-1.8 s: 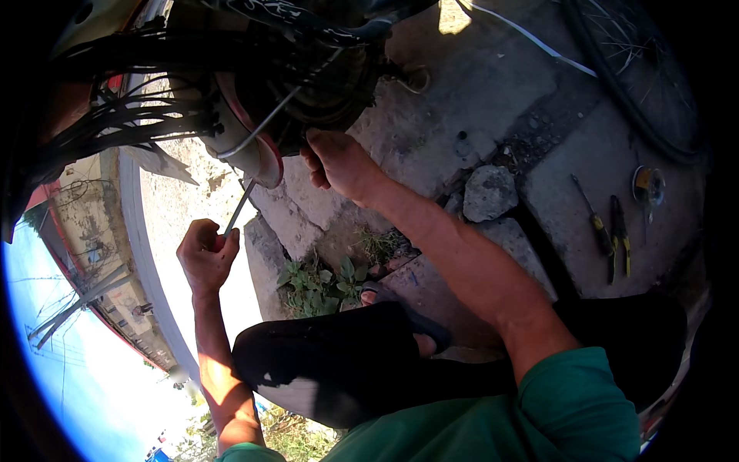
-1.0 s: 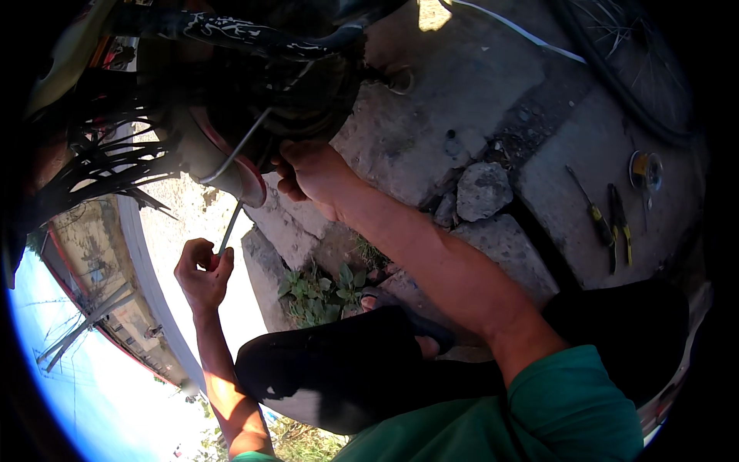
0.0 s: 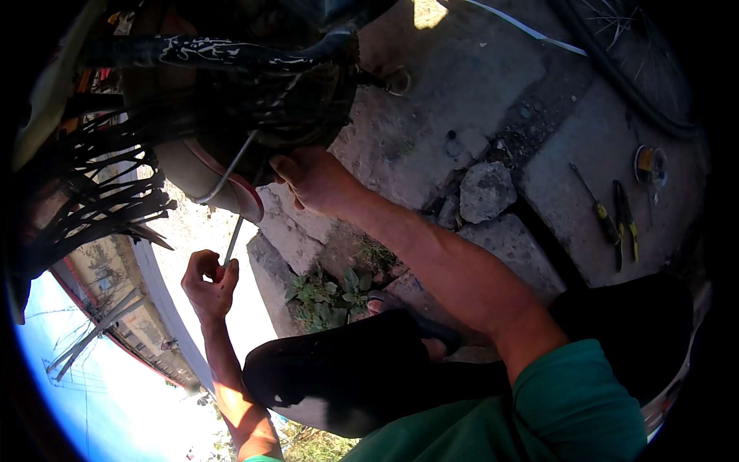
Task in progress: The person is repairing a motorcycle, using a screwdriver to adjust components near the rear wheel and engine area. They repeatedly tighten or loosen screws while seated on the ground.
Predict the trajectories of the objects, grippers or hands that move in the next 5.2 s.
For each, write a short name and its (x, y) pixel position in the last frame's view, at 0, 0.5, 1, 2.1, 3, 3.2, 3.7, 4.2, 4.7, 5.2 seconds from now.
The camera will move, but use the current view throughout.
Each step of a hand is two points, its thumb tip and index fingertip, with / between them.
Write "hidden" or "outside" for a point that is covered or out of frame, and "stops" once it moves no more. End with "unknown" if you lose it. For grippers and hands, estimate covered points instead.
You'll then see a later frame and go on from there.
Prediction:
metal tire lever with red grip: (239, 224) (239, 228) (238, 226) (242, 222) (357, 210) (357, 210) (355, 213) (359, 209) (354, 221) (345, 229)
small bent tire valve stem: hidden hidden hidden (303, 220) (595, 122) (599, 120) (599, 129) (607, 157) stops
left hand: (233, 260)/(217, 259) (235, 261)/(218, 260) (233, 262)/(215, 260) (239, 264)/(233, 267) (398, 234)/(405, 256) (398, 233)/(403, 255) (380, 228)/(388, 240) (388, 228)/(391, 242) (317, 190)/(310, 176) (297, 149)/(252, 130)
right hand: (274, 157)/(283, 186) (285, 167)/(292, 176) (286, 162)/(299, 178) (297, 228)/(310, 243) (595, 127)/(601, 140) (596, 125)/(603, 143) (594, 136)/(606, 159) (492, 164)/(508, 175) (372, 262)/(388, 255) (355, 270)/(370, 268)

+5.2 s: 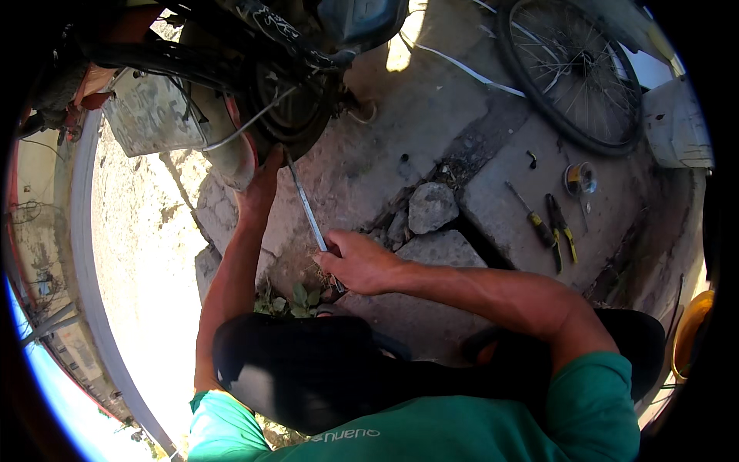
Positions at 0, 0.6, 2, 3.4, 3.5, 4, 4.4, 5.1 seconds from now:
metal tire lever with red grip: (312, 219) (309, 217) (355, 137) (359, 92) (352, 96) (356, 111) (360, 104) (361, 86)
yellow and black screwdriver: (533, 217) (533, 217) (533, 217) (533, 217) (533, 217) (533, 217) (523, 215) (321, 227)
left hand: (279, 148)/(245, 124) (269, 151)/(238, 118) (274, 153)/(249, 132) (278, 225)/(270, 204) (303, 244)/(300, 222) (542, 239)/(536, 209) (535, 242)/(526, 224) (334, 244)/(311, 215)
right hand: (318, 257)/(330, 260) (326, 256)/(328, 261) (402, 146)/(408, 130) (393, 94)/(401, 79) (392, 99)/(401, 85) (398, 121)/(407, 103) (406, 113)/(418, 92) (395, 97)/(409, 85)

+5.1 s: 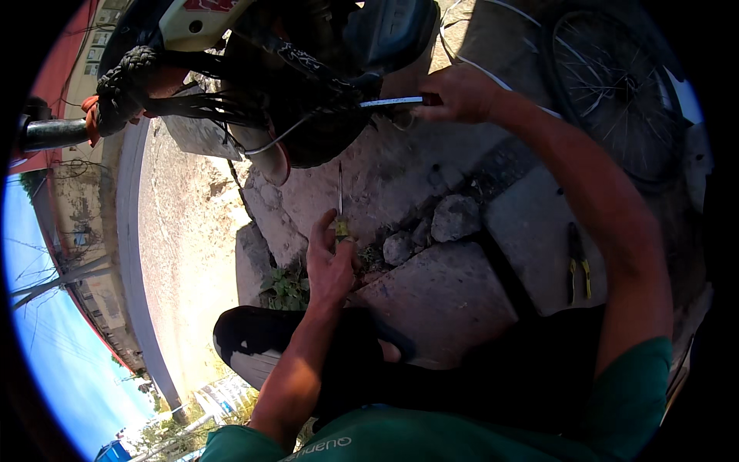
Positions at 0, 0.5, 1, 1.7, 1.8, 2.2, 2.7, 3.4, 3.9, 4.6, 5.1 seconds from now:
metal tire lever with red grip: (387, 102) (384, 99) (389, 101) (378, 122) (375, 126) (377, 122) (377, 109) (376, 84) (374, 84) (371, 85) (361, 109)
yellow and black screwdriver: (342, 225) (308, 208) (303, 194) (326, 187) (326, 186) (325, 186) (305, 199) (306, 195) (334, 174) (339, 184) (342, 188)
left hand: (350, 242)/(335, 214) (314, 217)/(305, 199) (304, 197)/(302, 188) (327, 193)/(320, 186) (327, 193)/(321, 185) (326, 192)/(320, 184) (308, 205)/(301, 195) (308, 201)/(302, 190) (341, 172)/(331, 165) (349, 177)/(347, 169) (346, 183)/(349, 177)
right hand: (417, 114)/(433, 102) (408, 107)/(423, 96) (411, 105)/(418, 92) (398, 122)/(405, 114) (397, 121)/(403, 115) (395, 122)/(399, 113) (395, 122)/(403, 116) (383, 97)/(385, 82) (383, 100)/(384, 93) (374, 102)/(381, 89) (383, 118)/(402, 127)

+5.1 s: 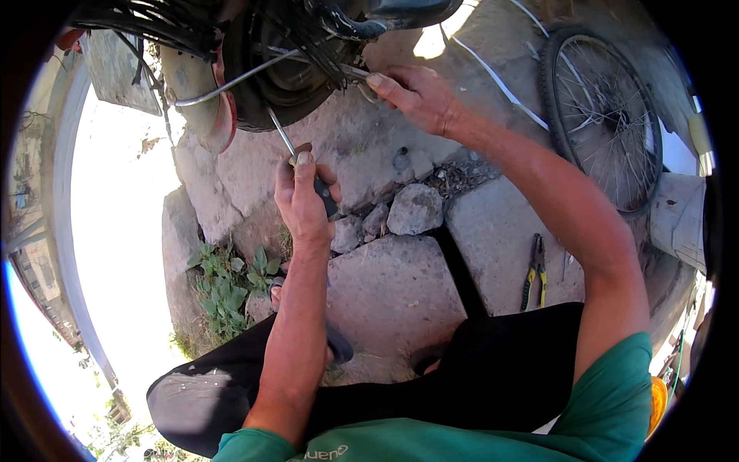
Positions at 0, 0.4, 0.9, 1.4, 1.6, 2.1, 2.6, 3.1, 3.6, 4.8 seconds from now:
metal tire lever with red grip: (341, 68) (335, 119) (340, 90) (336, 100) (334, 94) (343, 112) (380, 105) (415, 100) (368, 135) (407, 129)
yellow and black screwdriver: (298, 161) (312, 157) (295, 170) (280, 172) (264, 167) (257, 160) (279, 175) (275, 172) (244, 163) (314, 100)
left hand: (304, 156)/(308, 148) (314, 154)/(322, 150) (307, 174)/(310, 164) (294, 178)/(297, 166) (278, 169)/(280, 160) (270, 161)/(273, 155) (292, 173)/(291, 171) (288, 169)/(290, 170) (254, 159)/(261, 165) (326, 79)/(350, 87)
right hand: (369, 84)/(383, 99) (367, 135)/(384, 148) (378, 91)/(396, 88) (376, 108)/(392, 106) (375, 99)/(396, 96) (378, 124)/(393, 125) (408, 158)/(421, 157) (438, 119)/(455, 120) (408, 145)/(421, 140) (427, 153)/(434, 160)

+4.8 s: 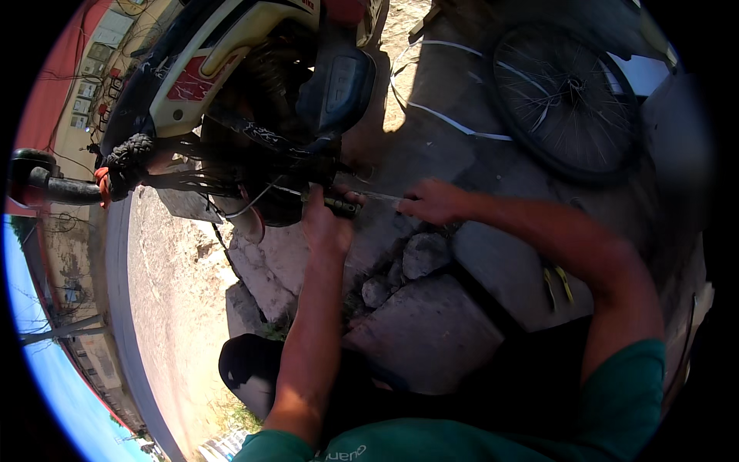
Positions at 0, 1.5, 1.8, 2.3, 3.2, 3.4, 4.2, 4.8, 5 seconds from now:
metal tire lever with red grip: (381, 196) (341, 197) (341, 197) (307, 233) (308, 233) (308, 220) (327, 187) (339, 163) (340, 162)
yellow and black screwdriver: (309, 198) (288, 225) (297, 220) (305, 226) hidden hidden (298, 219) (299, 229) (298, 226)
left hand: (312, 181)/(329, 181) (285, 210)/(304, 217) (297, 209)/(315, 212) (304, 214)/(321, 211) (312, 209)/(323, 206) (309, 212)/(323, 208) (301, 209)/(318, 210) (302, 220)/(321, 219) (300, 220)/(318, 219)
right hand: (398, 208)/(412, 211) (367, 205)/(383, 219) (365, 208)/(383, 222) (320, 243)/(333, 260) (305, 244)/(318, 239) (326, 247)/(328, 220) (356, 203)/(343, 179) (361, 173)/(364, 158) (360, 171)/(370, 155)

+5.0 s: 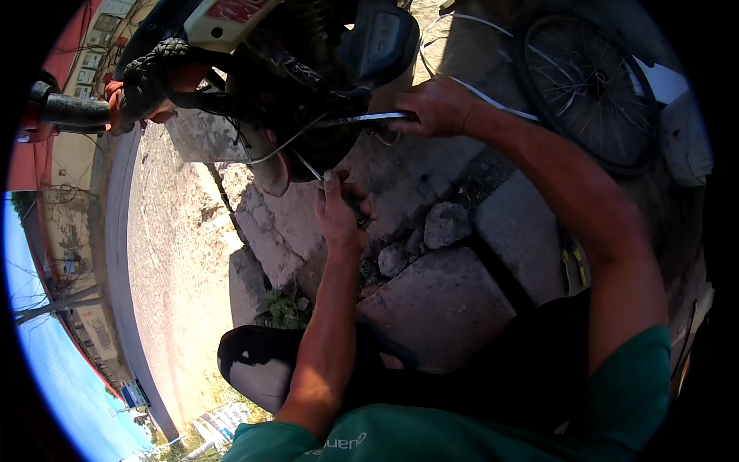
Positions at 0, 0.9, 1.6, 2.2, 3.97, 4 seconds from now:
metal tire lever with red grip: (375, 117) (377, 114) (360, 109) hidden hidden hidden
yellow and black screwdriver: (323, 181) (311, 186) (300, 194) (322, 212) (354, 162) (352, 156)
left hand: (327, 175)/(345, 176) (314, 176)/(338, 177) (310, 186)/(331, 188) (323, 211)/(341, 213) (366, 137)/(373, 132) (365, 132)/(373, 127)
right hand: (397, 127)/(407, 113) (401, 121)/(404, 109) (373, 112)/(382, 103) (371, 109)/(368, 108) (366, 97)/(362, 102) (365, 97)/(362, 102)

